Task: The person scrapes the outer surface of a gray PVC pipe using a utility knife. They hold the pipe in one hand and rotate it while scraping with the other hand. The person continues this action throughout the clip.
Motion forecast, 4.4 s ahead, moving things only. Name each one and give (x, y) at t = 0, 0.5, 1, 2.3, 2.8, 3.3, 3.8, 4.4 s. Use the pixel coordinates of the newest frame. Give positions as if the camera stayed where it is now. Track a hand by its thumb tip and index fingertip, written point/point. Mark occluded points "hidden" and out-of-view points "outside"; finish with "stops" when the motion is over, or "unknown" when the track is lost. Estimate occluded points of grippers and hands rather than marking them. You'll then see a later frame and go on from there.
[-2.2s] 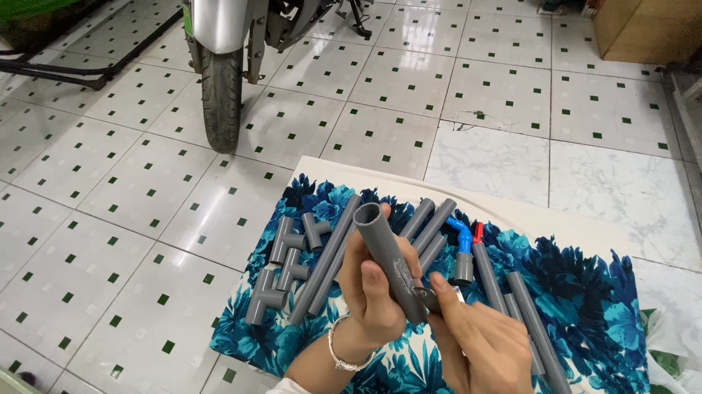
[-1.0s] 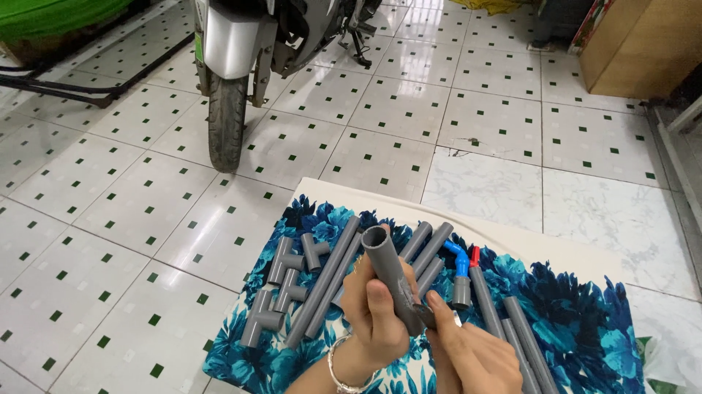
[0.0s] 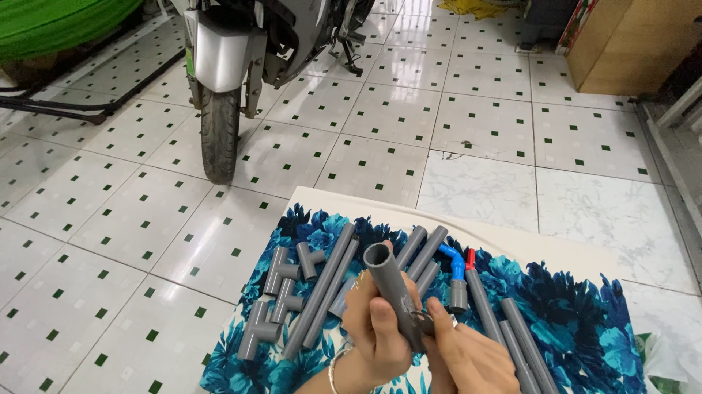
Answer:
gray PVC pipe with scuffed side: (397, 298) (392, 291) (403, 299) (410, 298) stops
dark-handled utility knife: (427, 325) (424, 322) (432, 324) (435, 319) (435, 320) (436, 313) stops
left hand: (380, 296)/(399, 249) (376, 289)/(398, 248) (390, 297)/(418, 287) (396, 292)/(427, 275) (395, 293)/(425, 269) (394, 291)/(414, 244) (393, 291)/(431, 273) (395, 291)/(429, 279)
right hand: (421, 329)/(437, 298) (420, 327)/(432, 294) (424, 326)/(446, 295) (433, 326)/(449, 292) (435, 329)/(447, 291) (436, 328)/(445, 288) stops

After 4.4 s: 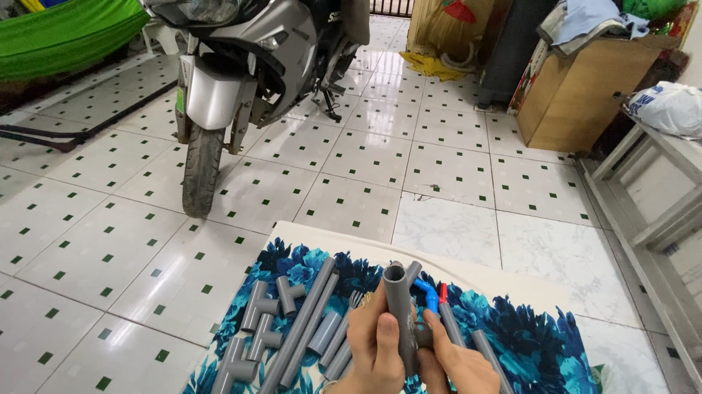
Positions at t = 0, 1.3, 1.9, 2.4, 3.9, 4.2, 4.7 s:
gray PVC pipe with scuffed side: (403, 320) (401, 324) (391, 323) (397, 320) (397, 317) (383, 307) (380, 308)
dark-handled utility knife: (424, 337) (427, 349) (423, 360) (424, 355) (421, 350) (411, 347) (413, 352)
left hand: (390, 311)/(416, 303) (386, 321)/(414, 287) (376, 319)/(406, 285) (382, 322)/(399, 278) (385, 324)/(394, 281) (371, 314)/(381, 271) (364, 312)/(384, 274)
right hand: (424, 353)/(425, 310) (426, 361)/(435, 328) (417, 368)/(431, 337) (421, 365)/(436, 333) (418, 361)/(433, 335) (409, 356)/(421, 330) (412, 361)/(423, 336)

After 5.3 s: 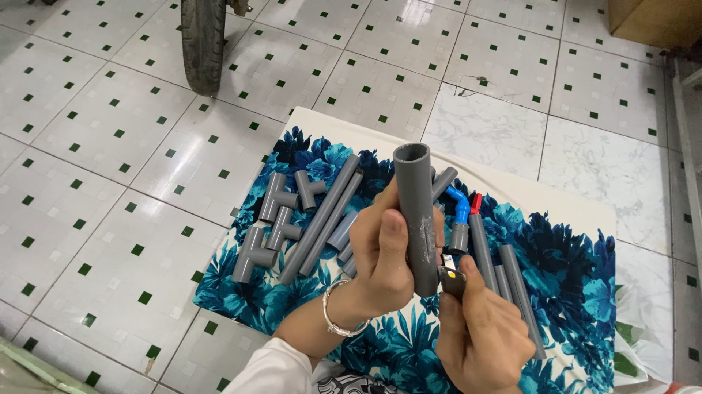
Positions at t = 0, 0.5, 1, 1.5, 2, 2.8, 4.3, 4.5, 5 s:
gray PVC pipe with scuffed side: (419, 220) (428, 228) (435, 230) (423, 225) (425, 226) (433, 234) (439, 234) (423, 230) (436, 239)
dark-handled utility knife: (453, 282) (452, 282) (454, 276) (445, 274) (446, 274) (454, 277) (460, 277) (446, 275) (459, 269)
left hand: (395, 216)/(440, 189) (407, 233)/(449, 189) (415, 239)/(434, 181) (407, 232)/(435, 182) (406, 235)/(426, 181) (414, 243)/(432, 182) (422, 245)/(447, 192) (403, 239)/(420, 181) (415, 248)/(441, 188)
right hand: (448, 292)/(470, 264) (442, 288)/(469, 263) (445, 284)/(474, 261) (438, 285)/(464, 259) (440, 286)/(464, 260) (447, 282)/(476, 261) (449, 283)/(481, 260) (437, 284)/(466, 263) (448, 282)/(485, 256)

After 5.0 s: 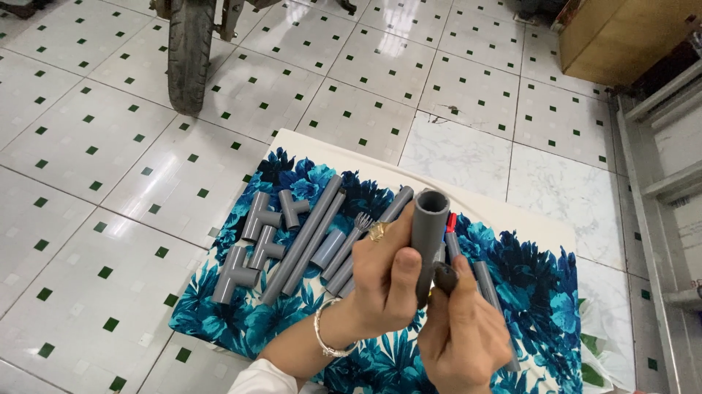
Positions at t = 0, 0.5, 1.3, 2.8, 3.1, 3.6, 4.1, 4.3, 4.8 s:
gray PVC pipe with scuffed side: (427, 247) (423, 242) (421, 239) (422, 240) (423, 242) (436, 240) (445, 255) (434, 252) (429, 247)
dark-handled utility knife: (444, 278) (439, 280) (440, 277) (439, 285) (440, 285) (448, 277) (460, 282) (448, 289) (444, 280)
left hand: (409, 255)/(429, 203) (408, 248)/(435, 203) (407, 244)/(429, 192) (402, 238)/(431, 204) (408, 245)/(425, 196) (423, 245)/(434, 194) (432, 264)/(441, 210) (424, 257)/(449, 219) (413, 254)/(426, 202)
right hand: (435, 291)/(467, 265) (430, 292)/(457, 271) (430, 287)/(459, 265) (437, 301)/(453, 265) (433, 296)/(455, 267) (440, 291)/(466, 262) (452, 293)/(482, 265) (441, 297)/(468, 274) (435, 289)/(464, 266)

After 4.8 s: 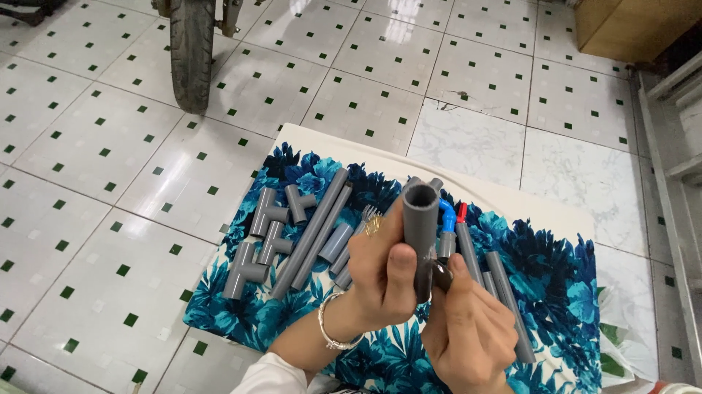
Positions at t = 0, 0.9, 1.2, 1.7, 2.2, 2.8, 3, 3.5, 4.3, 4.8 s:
gray PVC pipe with scuffed side: (421, 243) (413, 237) (418, 239) (423, 240) (420, 237) (424, 238) (433, 238) (433, 252) (437, 270) (439, 272)
dark-handled utility knife: (441, 276) (434, 274) (438, 275) (443, 279) (441, 276) (444, 272) (450, 277) (482, 293) (526, 279) (512, 295)
left hand: (404, 251)/(418, 195) (395, 245)/(409, 189) (400, 246)/(416, 190) (407, 246)/(431, 191) (402, 245)/(419, 188) (407, 248)/(430, 191) (416, 252)/(445, 199) (413, 238)/(465, 203) (414, 245)/(461, 205) (425, 236)/(476, 202)
right hand: (433, 285)/(461, 261) (429, 284)/(453, 259) (429, 288)/(457, 261) (435, 289)/(460, 266) (432, 289)/(457, 264) (435, 285)/(464, 261) (444, 288)/(472, 263) (476, 300)/(510, 266) (516, 307)/(530, 258) (501, 299)/(532, 255)

